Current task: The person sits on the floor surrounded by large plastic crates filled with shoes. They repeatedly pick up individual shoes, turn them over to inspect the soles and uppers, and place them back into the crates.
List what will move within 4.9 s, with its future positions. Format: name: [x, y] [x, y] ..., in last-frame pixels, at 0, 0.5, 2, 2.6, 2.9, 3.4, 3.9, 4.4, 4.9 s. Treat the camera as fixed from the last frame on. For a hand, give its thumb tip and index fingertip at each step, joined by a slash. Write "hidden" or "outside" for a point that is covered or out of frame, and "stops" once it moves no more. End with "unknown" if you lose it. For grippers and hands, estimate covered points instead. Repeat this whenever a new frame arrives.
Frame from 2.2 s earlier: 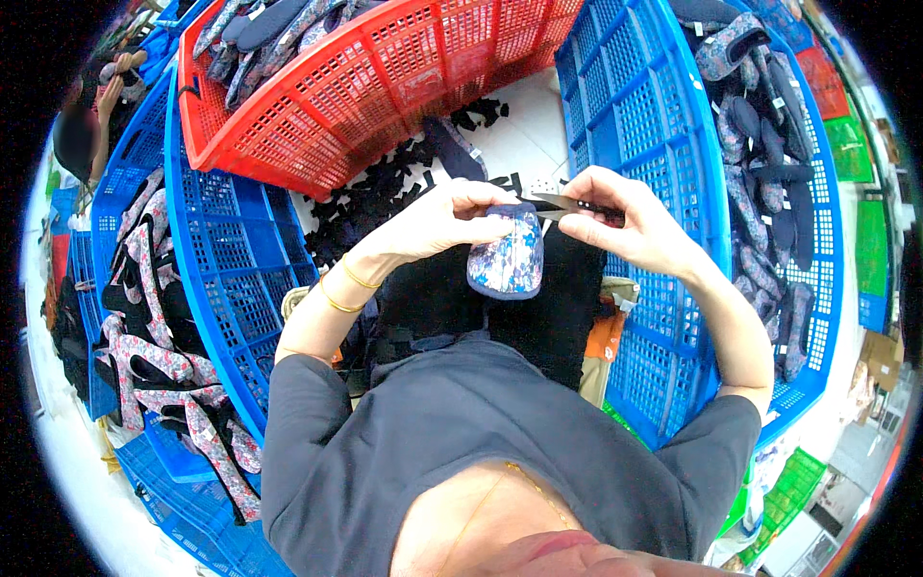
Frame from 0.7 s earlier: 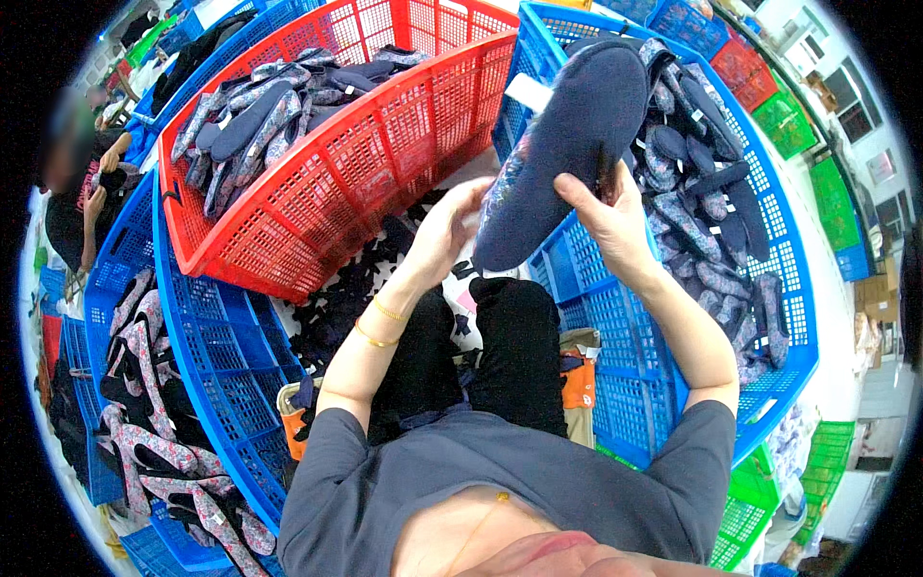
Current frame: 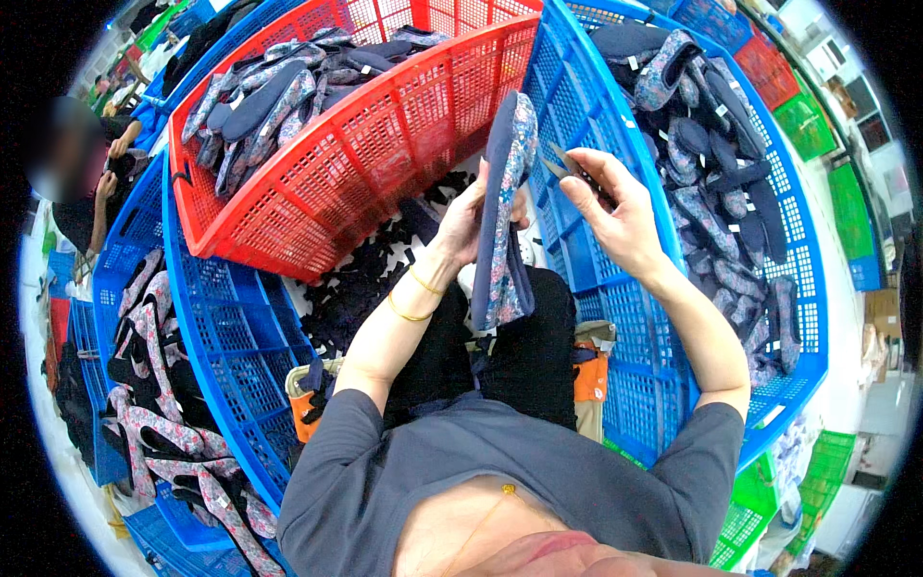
small metal thread snips: [577, 173] [570, 175] hidden hidden hidden [550, 216] [527, 264] [533, 256] [509, 271]
floral slipper with navy sole: [505, 209] [517, 230] hidden hidden hidden hidden hidden hidden hidden
floral slipper with navy sole: hidden hidden hidden hidden [691, 132] [504, 270] [485, 315] [470, 315] [467, 307]
left hand: [481, 163]/[516, 186] [504, 175]/[536, 204] [481, 106]/[487, 94] [567, 203]/[575, 193] [526, 186]/[535, 174] [490, 274]/[498, 224] [485, 314]/[490, 291] [471, 283]/[483, 270] [471, 261]/[474, 254]
right hand: [564, 187]/[571, 161] [560, 194]/[574, 165] [708, 224]/[717, 214] [728, 229]/[739, 223] [709, 132]/[703, 138] [523, 242]/[521, 242] [514, 292]/[517, 296] [519, 266]/[527, 258] [502, 288]/[504, 266]

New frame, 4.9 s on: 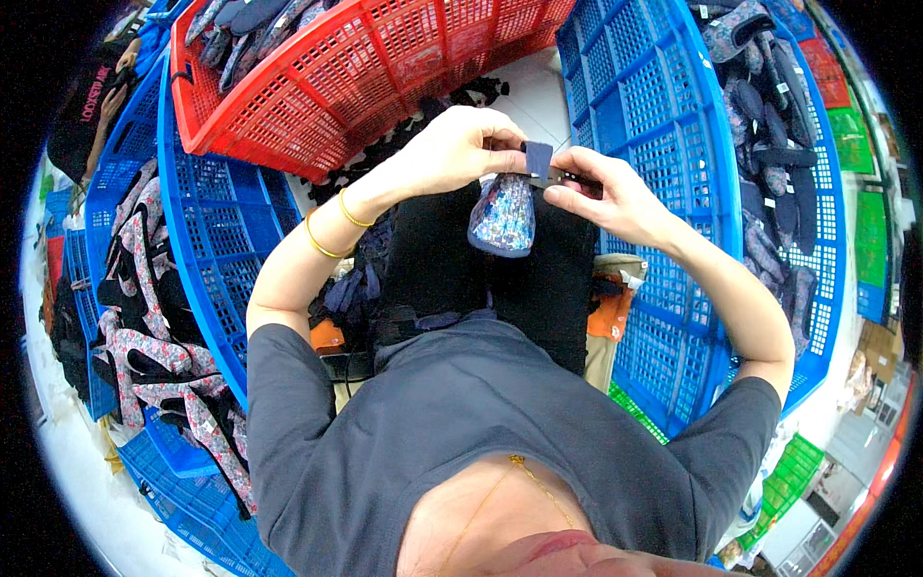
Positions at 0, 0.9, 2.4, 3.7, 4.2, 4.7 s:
small metal thread snips: [560, 180] [558, 171] [642, 116] [667, 82] [758, 96] hidden
floral slipper with navy sole: [503, 213] [505, 222] [583, 82] [579, 114] outside hidden
left hand: [517, 162]/[520, 154] [535, 138]/[514, 142] [568, 78]/[583, 71] [564, 104]/[575, 98] outside [625, 317]/[806, 322]
right hand: [551, 197]/[552, 174] [551, 184]/[560, 175] [593, 139]/[613, 118] [658, 96]/[675, 78] [770, 85]/[753, 86] [731, 41]/[738, 39]

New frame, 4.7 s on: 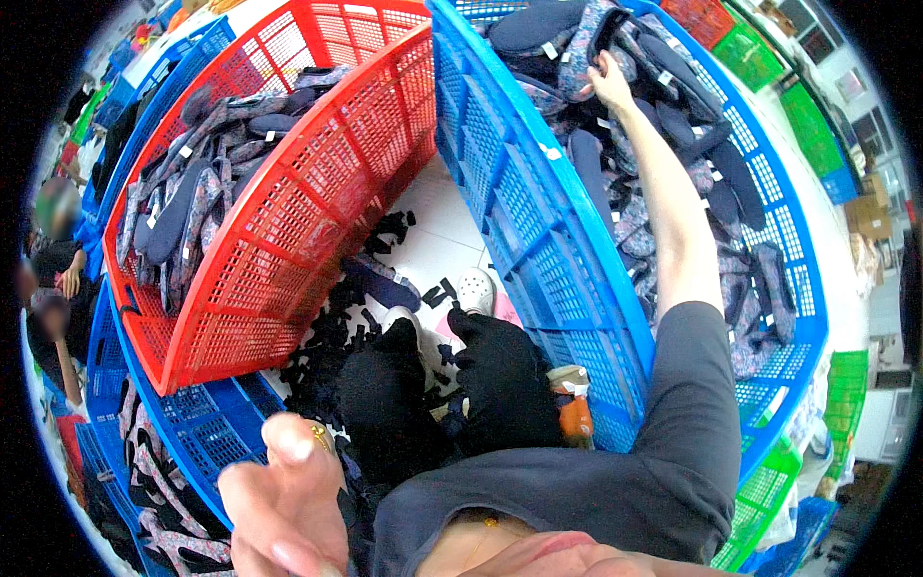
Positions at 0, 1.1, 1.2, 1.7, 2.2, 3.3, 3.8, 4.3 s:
small metal thread snips: hidden [605, 204] [604, 204] [596, 214] [590, 209] [557, 303] [576, 297] [646, 271]
floral slipper with navy sole: [587, 48] [504, 277] [515, 282] [534, 268] [532, 259] [554, 337] [544, 358] [531, 357]
left hand: outside [459, 292]/[446, 266] [448, 295]/[455, 280] [496, 305]/[465, 283] [486, 302]/[474, 293] [545, 334]/[544, 331] [556, 345]/[552, 343] [565, 358]/[555, 356]
right hand: [587, 64]/[594, 53] [619, 196]/[591, 171] [621, 196]/[594, 169] [610, 201]/[590, 176] [610, 198]/[579, 168] [558, 318]/[569, 293] [576, 309]/[588, 287] [582, 297]/[601, 257]

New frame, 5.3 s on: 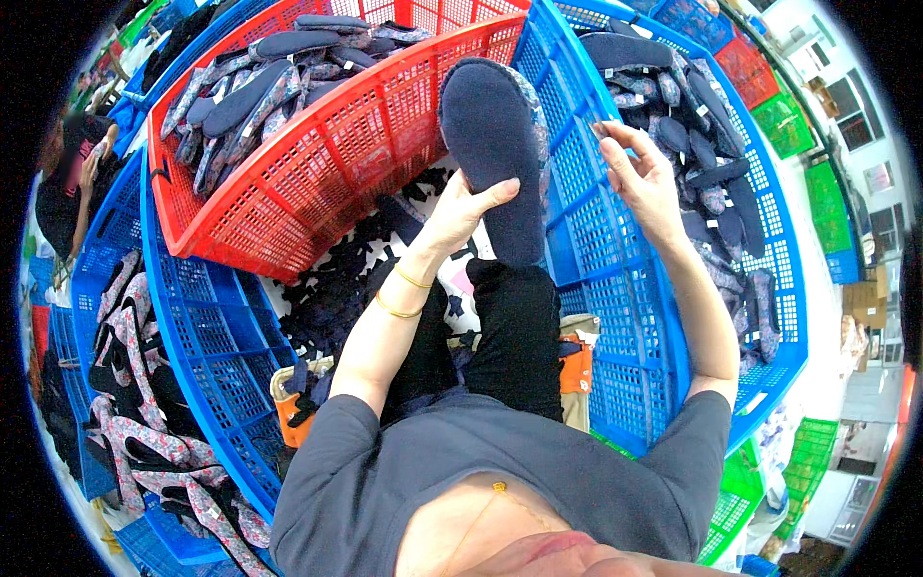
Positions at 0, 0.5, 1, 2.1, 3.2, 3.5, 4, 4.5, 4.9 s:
small metal thread snips: [609, 140] [599, 159] [601, 164] [600, 169] [643, 186] [652, 190] [626, 219] [630, 226] [615, 234]
floral slipper with navy sole: [498, 156] [532, 195] [539, 206] [542, 220] hidden hidden hidden hidden hidden
floral slipper with navy sole: hidden hidden hidden hidden [638, 144] [633, 150] [632, 178] [631, 175] [639, 177]
left hand: [518, 185]/[519, 158] [542, 216]/[550, 196] [547, 230]/[553, 207] [544, 236]/[555, 212] [631, 363]/[617, 419] [562, 155]/[569, 132] [562, 202]/[606, 181] [569, 225]/[570, 209] [588, 237]/[592, 226]
right hand: [601, 149]/[599, 133] [591, 166]/[599, 147] [591, 171]/[601, 152] [593, 178]/[602, 168] [634, 154]/[649, 145] [656, 167]/[653, 147] [641, 204]/[630, 183] [627, 244]/[640, 207] [617, 252]/[634, 224]

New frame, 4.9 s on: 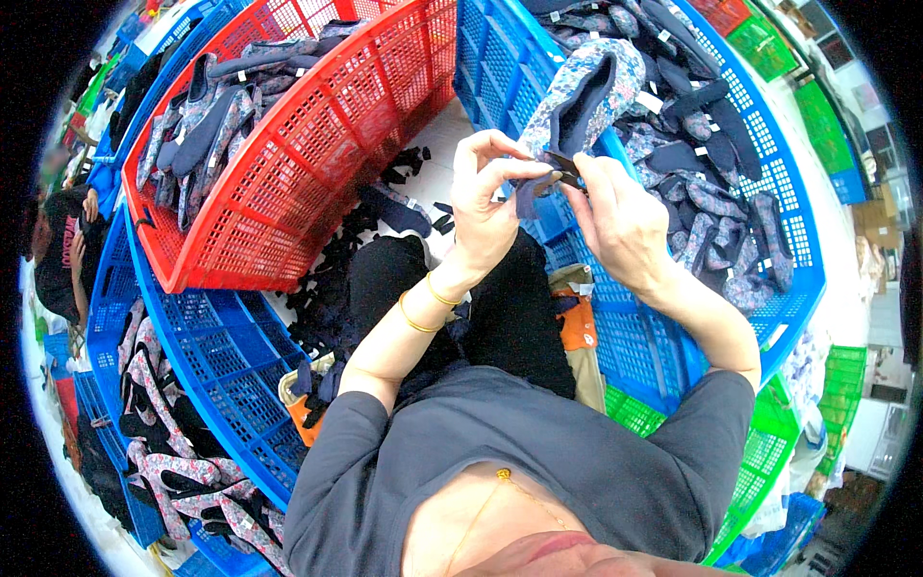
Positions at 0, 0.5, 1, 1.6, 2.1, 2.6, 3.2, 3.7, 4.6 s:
small metal thread snips: [565, 170] [576, 170] [619, 151] [636, 168] [550, 80] [555, 106] [526, 116] [519, 115] hidden
floral slipper with navy sole: [580, 104] [579, 106] [583, 115] [540, 116] [440, 131] [473, 156] [443, 171] [468, 196] hidden
left hand: [540, 180]/[539, 168] [566, 197]/[561, 184] [572, 202]/[566, 186] [453, 117]/[504, 118] [445, 128]/[432, 93] [480, 155]/[459, 119] [435, 139]/[449, 127] [462, 156]/[489, 151] [475, 171]/[479, 158]
right hand: [574, 190]/[581, 155] [585, 194]/[592, 159] [600, 169]/[633, 133] [589, 185]/[593, 172] [540, 100]/[539, 82] [523, 114]/[535, 90] [517, 126]/[520, 112] [512, 123]/[516, 116] [584, 95]/[588, 109]

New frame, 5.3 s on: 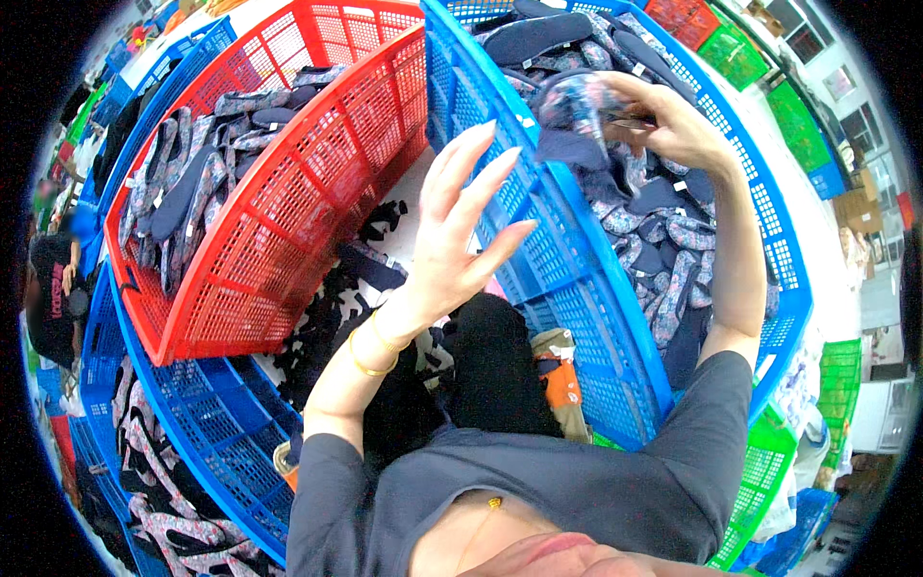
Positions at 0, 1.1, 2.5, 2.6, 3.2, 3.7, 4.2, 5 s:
small metal thread snips: [632, 123] [482, 209] [483, 210] [471, 210] [567, 103] [581, 267] [554, 265] [562, 273]
floral slipper with navy sole: [584, 118] [557, 184] [546, 209] [542, 201] [549, 223] [559, 201] stops
left hand: [517, 216]/[515, 161] [498, 295]/[486, 288] [497, 289]/[492, 280] [490, 292]/[491, 281] [499, 292]/[517, 296] [505, 281]/[515, 243] [503, 281]/[515, 242] [539, 303]/[548, 282]
right hand: [605, 134]/[582, 74] [495, 211]/[476, 192] [492, 209]/[484, 196] [489, 207]/[483, 196] [538, 121]/[524, 122] [579, 286]/[588, 244] [565, 284]/[571, 246] [567, 285]/[577, 261]

